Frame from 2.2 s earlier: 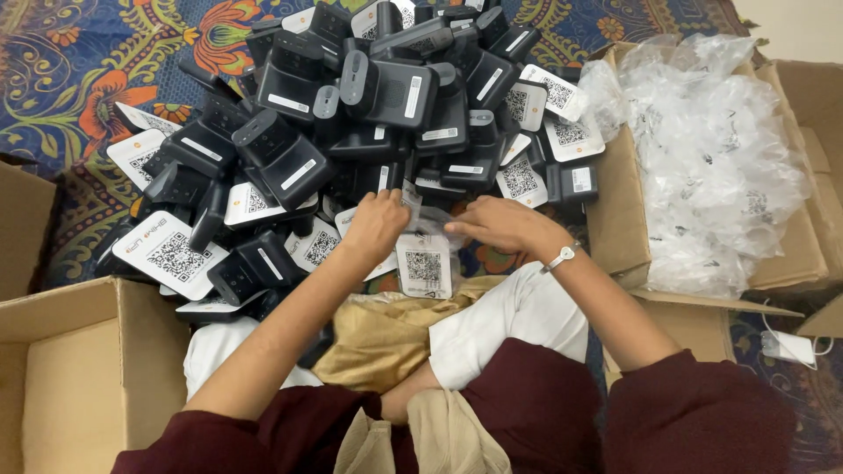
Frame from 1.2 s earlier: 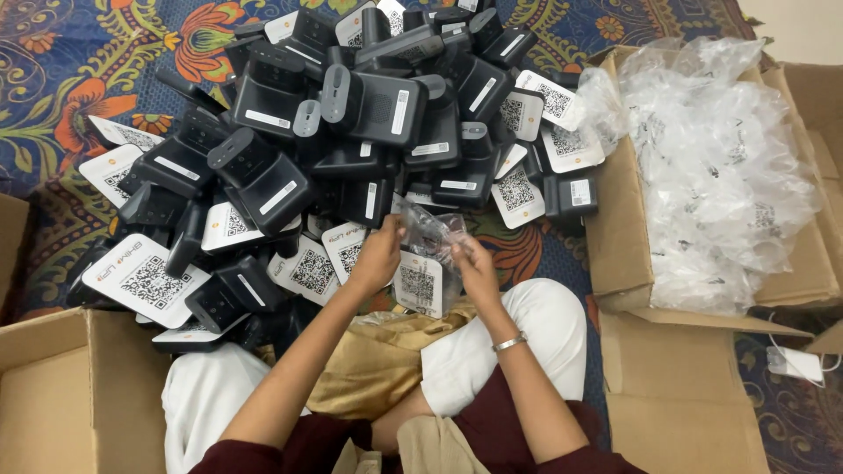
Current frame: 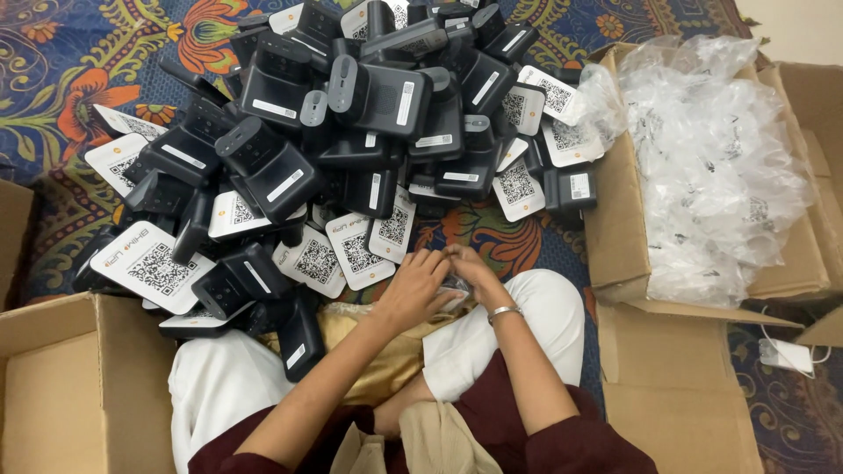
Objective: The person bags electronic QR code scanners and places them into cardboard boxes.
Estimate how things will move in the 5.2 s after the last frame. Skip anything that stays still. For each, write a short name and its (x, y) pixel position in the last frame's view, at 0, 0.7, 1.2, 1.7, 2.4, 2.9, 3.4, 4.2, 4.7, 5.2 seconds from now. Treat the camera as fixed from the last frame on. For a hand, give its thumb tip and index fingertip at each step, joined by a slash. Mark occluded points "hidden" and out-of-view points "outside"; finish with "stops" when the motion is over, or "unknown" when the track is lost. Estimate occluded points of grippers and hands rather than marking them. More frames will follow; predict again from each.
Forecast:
QR scanner in clear bag: (445, 298) (399, 277) (197, 325) outside (59, 359) outside outside stops
clear plastic bag: (599, 104) (599, 104) (599, 104) (599, 104) (599, 104) (599, 104) (599, 104) (599, 104) (553, 107) (459, 207)
left hand: (460, 298)/(448, 264) (376, 244)/(362, 241) (175, 369)/(181, 327) (47, 404)/(35, 397) (109, 360)/(95, 375) (45, 356)/outside (294, 227)/(276, 201) (520, 166)/(526, 148) (528, 120)/(535, 125) (424, 236)/(419, 231)
right hand: (444, 261)/(439, 257) (481, 259)/(484, 255) (232, 340)/(241, 276) (16, 418)/outside (52, 409)/(70, 404) (67, 410)/(58, 390) (363, 225)/(365, 210) (513, 209)/(505, 201) (524, 206)/(512, 198) (495, 201)/(480, 191)

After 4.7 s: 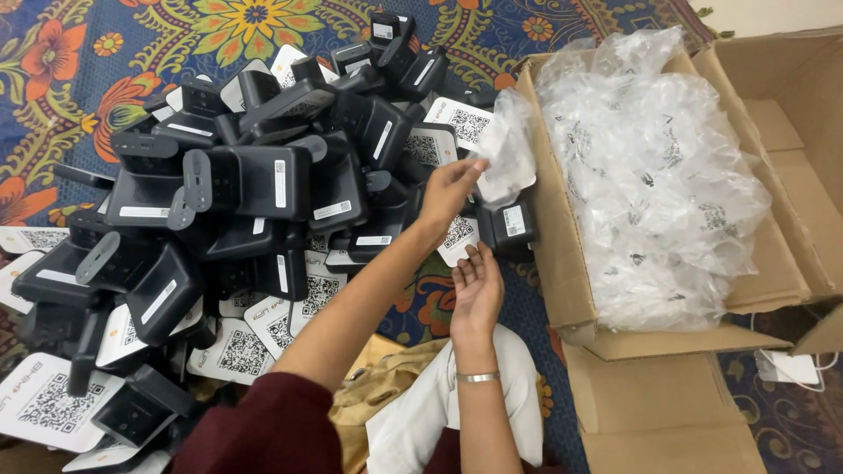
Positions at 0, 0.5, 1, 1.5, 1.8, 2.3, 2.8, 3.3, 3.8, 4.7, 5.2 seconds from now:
clear plastic bag: (506, 142) (409, 280) (349, 378) (304, 361) (262, 363) (298, 336) (297, 352) (314, 362) (292, 403) (118, 459) outside
left hand: (480, 162)/(490, 163) (376, 315)/(371, 308) (331, 334)/(329, 291) (257, 303)/(251, 295) (201, 308)/(195, 307) (240, 317)/(233, 314) (231, 315)/(221, 306) (267, 332)/(279, 332) (276, 355)/(236, 341) (155, 395)/(151, 386) (161, 408)/(145, 390)
right hand: (489, 253)/(478, 243) (456, 255)/(441, 242) (385, 298)/(379, 296) (397, 280)/(380, 274) (418, 268)/(389, 288) (391, 292)/(390, 299) (385, 295)/(366, 293) (395, 293)/(373, 270) (400, 319)/(356, 298) (327, 335)/(326, 345) (249, 414)/(262, 371)

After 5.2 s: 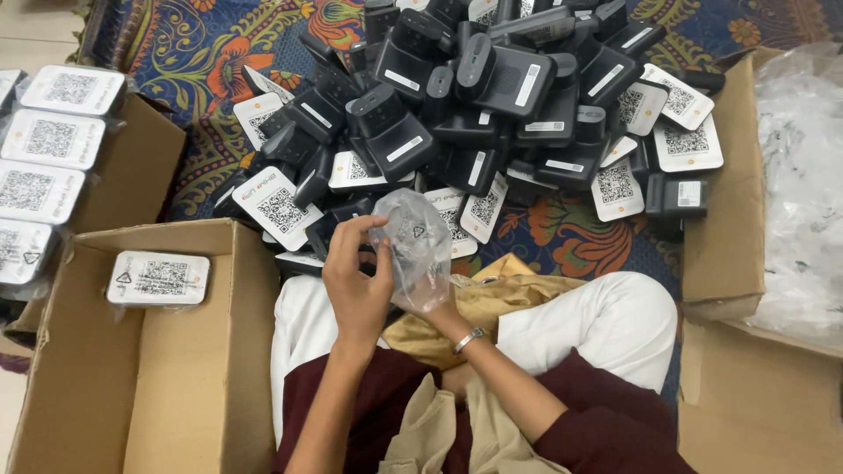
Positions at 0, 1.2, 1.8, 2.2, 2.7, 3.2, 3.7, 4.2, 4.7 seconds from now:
clear plastic bag: (415, 248) (449, 234) (489, 251) (541, 258) (483, 240) (526, 239) (533, 228) (531, 225) (539, 218)
black and white QR scanner: hidden (493, 316) (625, 315) (591, 285) (540, 268) (520, 242) (533, 241) stops
left hand: (384, 239)/(383, 219) (424, 245)/(438, 209) (469, 251)/(492, 216) (521, 271)/(553, 226) (529, 286)/(576, 239) (538, 276)/(583, 221) (503, 211)/(521, 184) (513, 179)/(513, 176) (504, 216)/(490, 203)
right hand: (385, 293)/(397, 263) (479, 334)/(490, 298) (677, 307)/(647, 299) (646, 278)/(616, 270) (573, 285)/(566, 268) (531, 239)/(544, 244) (530, 217)/(520, 212) (585, 219)/(582, 210) (560, 217)/(598, 187)

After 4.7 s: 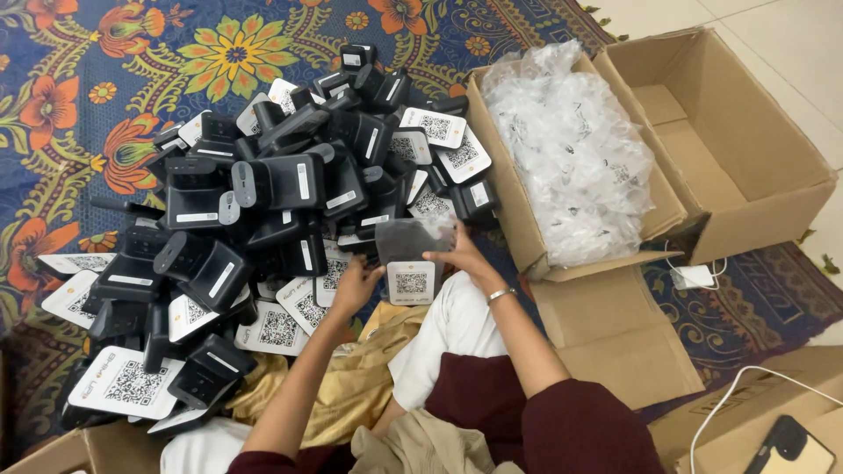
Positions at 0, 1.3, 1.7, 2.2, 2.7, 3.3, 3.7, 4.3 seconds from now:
clear plastic bag: (412, 259) (400, 273) (419, 276) (364, 277) (230, 374) outside outside outside
black and white QR scanner: (411, 280) (401, 279) (419, 281) (364, 279) (230, 374) outside outside outside
left hand: (383, 269)/(367, 260) (379, 274)/(383, 267) (423, 286)/(412, 267) (337, 284)/(345, 278) (277, 367)/(263, 340) outside outside outside
right hand: (426, 254)/(449, 215) (404, 269)/(397, 262) (409, 258)/(409, 258) (404, 296)/(421, 276) (300, 350)/(296, 319) outside outside outside

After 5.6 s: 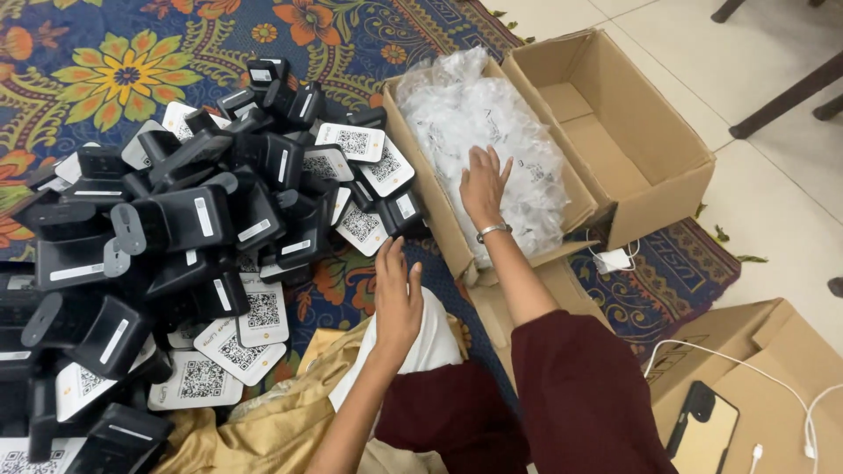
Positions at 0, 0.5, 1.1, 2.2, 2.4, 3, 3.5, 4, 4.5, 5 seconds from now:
clear plastic bag: hidden (339, 285) (316, 342) (286, 345) (286, 346) (305, 351) (277, 353) (68, 415) (76, 423) (226, 359)
black and white QR scanner: (121, 441) (121, 441) (121, 441) (121, 441) (121, 441) (121, 441) (121, 441) (202, 377) (203, 386) (356, 289)
left hand: (417, 264)/(401, 238) (277, 284)/(299, 268) (226, 344)/(255, 339) (172, 352)/(188, 354) (179, 346)/(194, 349) (261, 336)/(224, 336) (245, 347)/(235, 351) outside outside (195, 360)/(192, 327)
right hand: (461, 180)/(470, 156) (401, 314)/(396, 310) (366, 318)/(358, 292) (367, 297)/(365, 316) (347, 345)/(329, 298) (374, 323)/(340, 307) (354, 292)/(318, 298) (232, 339)/(194, 394) (244, 371)/(224, 402) (403, 308)/(403, 291)

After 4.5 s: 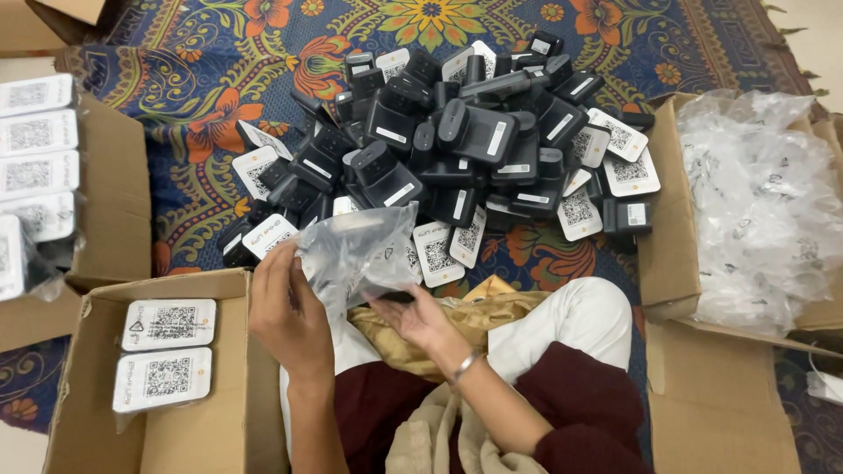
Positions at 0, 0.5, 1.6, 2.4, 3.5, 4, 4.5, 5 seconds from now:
clear plastic bag: (358, 253) (459, 259) (487, 246) (467, 267) (452, 252) (446, 261) (449, 265) (461, 276)
black and white QR scanner: (375, 274) (584, 255) (534, 283) (472, 292) (459, 283) (456, 283) (452, 287) (467, 289)
left hand: (293, 260)/(291, 238) (437, 248)/(445, 221) (517, 293)/(542, 246) (440, 268)/(455, 232) (419, 224)/(411, 219) (424, 236)/(411, 207) (433, 242)/(430, 239) (455, 264)/(453, 251)
right hand: (405, 278)/(377, 295) (592, 291)/(591, 276) (543, 296)/(537, 279) (458, 257)/(460, 252) (496, 217)/(500, 208) (477, 236)/(469, 233) (479, 253)/(473, 249) (466, 262)/(462, 255)

